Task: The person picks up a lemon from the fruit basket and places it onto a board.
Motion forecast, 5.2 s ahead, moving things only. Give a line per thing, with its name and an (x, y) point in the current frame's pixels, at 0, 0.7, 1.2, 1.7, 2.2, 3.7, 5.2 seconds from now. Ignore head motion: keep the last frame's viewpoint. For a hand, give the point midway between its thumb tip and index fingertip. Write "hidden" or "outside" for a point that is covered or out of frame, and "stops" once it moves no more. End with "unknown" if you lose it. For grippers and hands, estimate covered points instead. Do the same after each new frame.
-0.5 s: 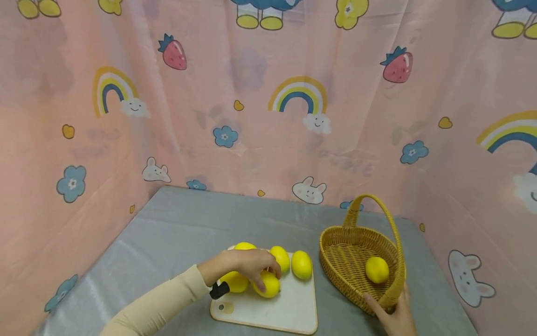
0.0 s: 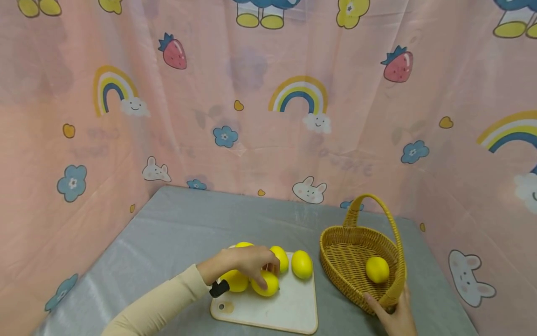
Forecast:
yellow lemon: (377, 270) (377, 270) (377, 270) (377, 270) (377, 270) (371, 274) (300, 302)
left hand: (280, 280) (280, 273) (295, 260) (351, 243) (385, 251) (393, 271) (310, 304)

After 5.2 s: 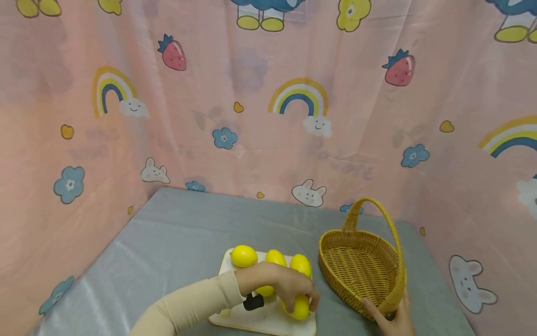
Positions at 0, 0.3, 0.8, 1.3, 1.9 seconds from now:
left hand: (309, 309) (306, 310) (306, 311) (313, 285) (291, 247)

